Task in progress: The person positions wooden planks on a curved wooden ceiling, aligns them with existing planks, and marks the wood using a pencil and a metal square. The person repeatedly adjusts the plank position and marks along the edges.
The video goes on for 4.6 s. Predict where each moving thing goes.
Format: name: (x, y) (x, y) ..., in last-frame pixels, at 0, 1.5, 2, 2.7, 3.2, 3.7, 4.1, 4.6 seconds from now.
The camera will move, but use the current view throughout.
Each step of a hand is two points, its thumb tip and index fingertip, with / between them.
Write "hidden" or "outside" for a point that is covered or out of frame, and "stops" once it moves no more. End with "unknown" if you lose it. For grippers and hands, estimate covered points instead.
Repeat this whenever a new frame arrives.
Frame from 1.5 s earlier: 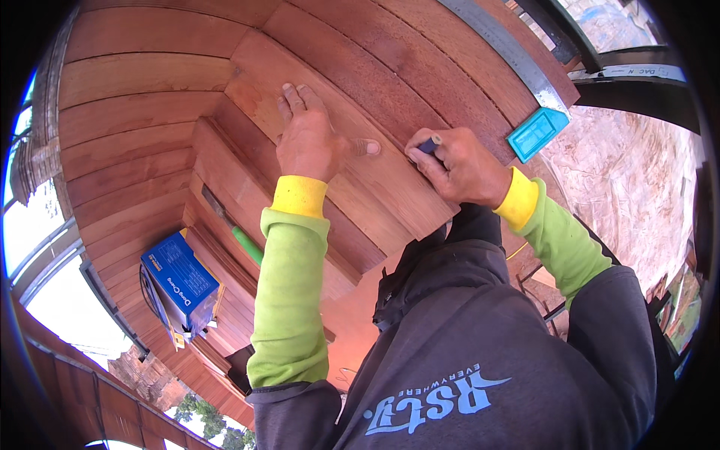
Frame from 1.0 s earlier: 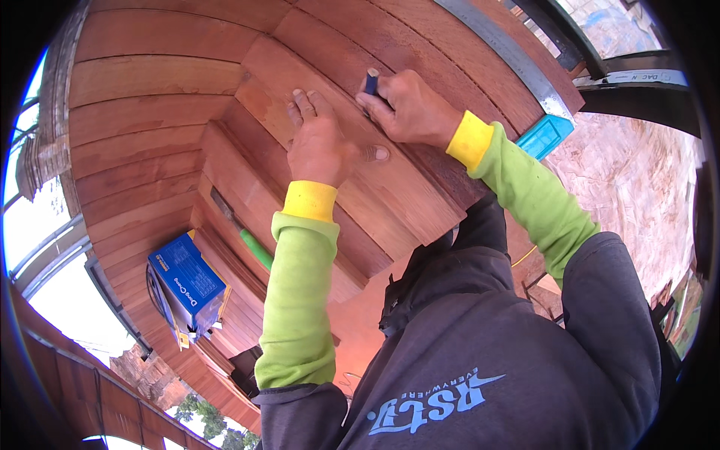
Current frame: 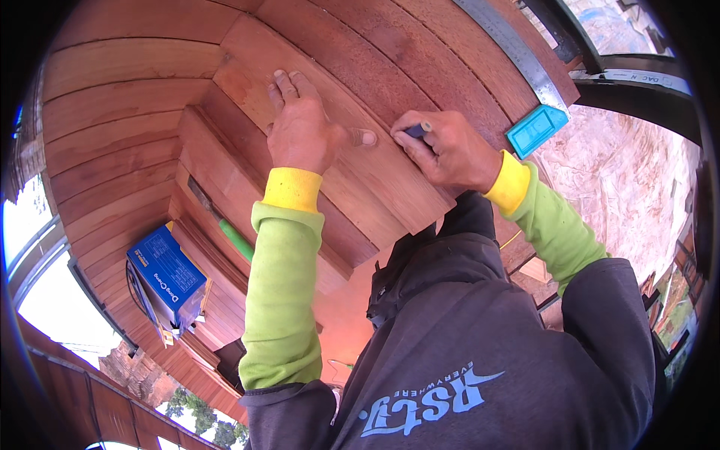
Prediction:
blue carpenter pencil: (415, 132) (573, 162) (419, 131) (352, 134) (276, 209) (166, 58) (259, 58) (292, 60)
light reddish wooden plank: (343, 124) (310, 186) (387, 275) (388, 297) (353, 309) (317, 318) (318, 311) (314, 309)
reddish wooden plank with dark blotches: hidden (335, 119) (335, 119) (339, 120) (253, 257) (217, 109) (322, 82) (359, 86)
left hand: (364, 141)/(291, 72) (329, 182)/(294, 174) (424, 279)/(388, 278) (422, 297)/(391, 301) (380, 307)/(351, 308) (346, 320)/(320, 315) (350, 318)/(324, 313) (345, 321)/(316, 312)
right hand: (399, 142)/(403, 138) (566, 157)/(550, 143) (430, 123)/(392, 123) (368, 102)/(336, 129) (303, 210)/(209, 199) (160, 127)/(201, 14) (263, 80)/(275, 41) (295, 80)/(307, 51)

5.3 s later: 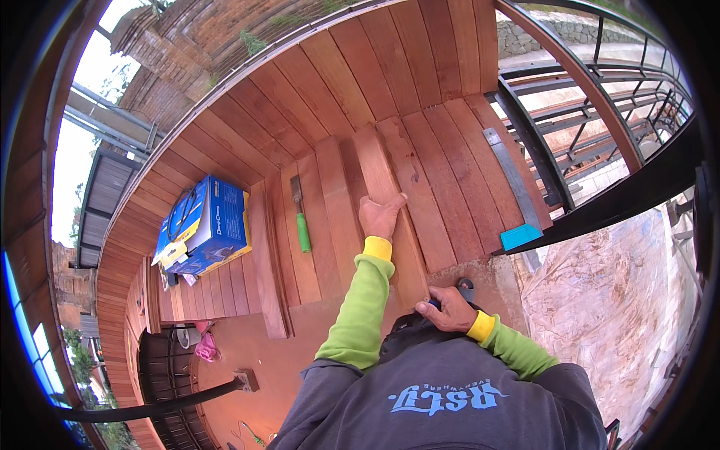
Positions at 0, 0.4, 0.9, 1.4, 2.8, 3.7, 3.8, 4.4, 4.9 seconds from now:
blue carpenter pencil: (434, 304) (462, 279) (455, 269) (455, 268) (455, 267) (468, 269) stops
light reddish wooden plank: (394, 214) (417, 203) (416, 192) (415, 188) (418, 195) stops
left hand: (403, 196)/(377, 197) (432, 183)/(404, 189) (426, 175)/(399, 180) (422, 175)/(396, 179) (432, 279)/(429, 233) (433, 272)/(427, 234) (434, 271)/(428, 234) unknown
right hand: (419, 302)/(425, 305) (451, 275)/(450, 284) (444, 264)/(441, 272) (445, 262)/(443, 271) (443, 261)/(439, 268) (459, 263)/(452, 271) stops

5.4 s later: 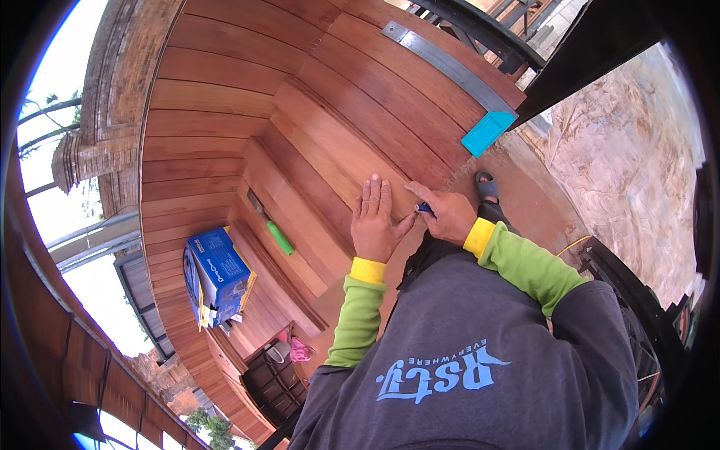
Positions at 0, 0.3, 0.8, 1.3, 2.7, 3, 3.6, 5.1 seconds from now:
blue carpenter pencil: (424, 208) (424, 207) (432, 205) (439, 201) (456, 183) (410, 133) (303, 70) (292, 68)
left hand: (411, 214)/(384, 181) (412, 214)/(385, 180) (415, 214)/(388, 180) (418, 214)/(390, 179) (370, 157)/(331, 132) (359, 153)/(312, 113) stops
right hand: (420, 213)/(411, 185) (421, 212)/(413, 181) (426, 210)/(415, 180) (429, 205)/(420, 178) (444, 164)/(429, 160) (403, 116)/(397, 126) (300, 70)/(299, 71) (286, 69)/(296, 72)

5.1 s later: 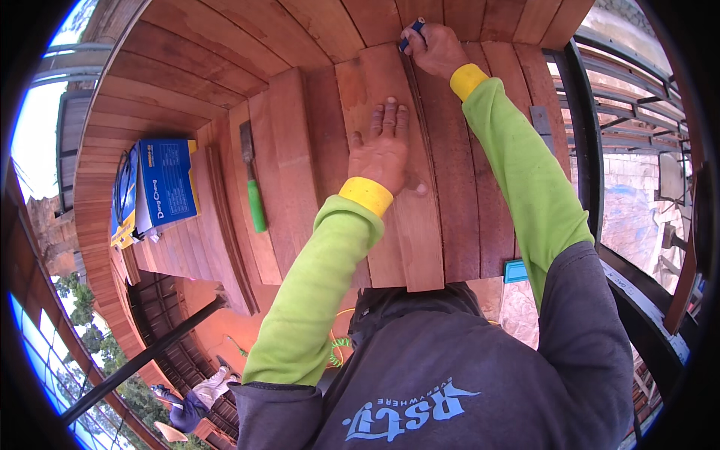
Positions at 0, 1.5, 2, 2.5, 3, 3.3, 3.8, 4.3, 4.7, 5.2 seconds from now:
blue carpenter pencil: (411, 35) (458, 263) (417, 58) (406, 30) (449, 178) (459, 260) (447, 210) (404, 37) (402, 29) (402, 38)
right hand: (405, 31)/(409, 40) (452, 267)/(452, 264) (414, 56)/(417, 63) (406, 31)/(405, 39) (446, 179)/(445, 185) (457, 264)/(454, 263) (444, 214)/(446, 212) (394, 37)/(400, 44) (398, 27)/(406, 41) (400, 29)/(404, 46)

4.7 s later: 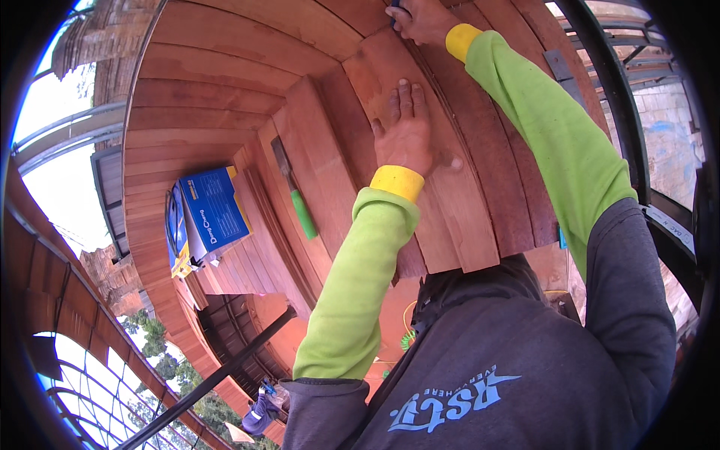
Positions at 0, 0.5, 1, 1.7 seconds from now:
blue carpenter pencil: (394, 11) (397, 20) (443, 74) (578, 266)
right hand: (389, 10)/(402, 22) (392, 12)/(402, 28) (436, 75)/(443, 87) (579, 262)/(572, 260)

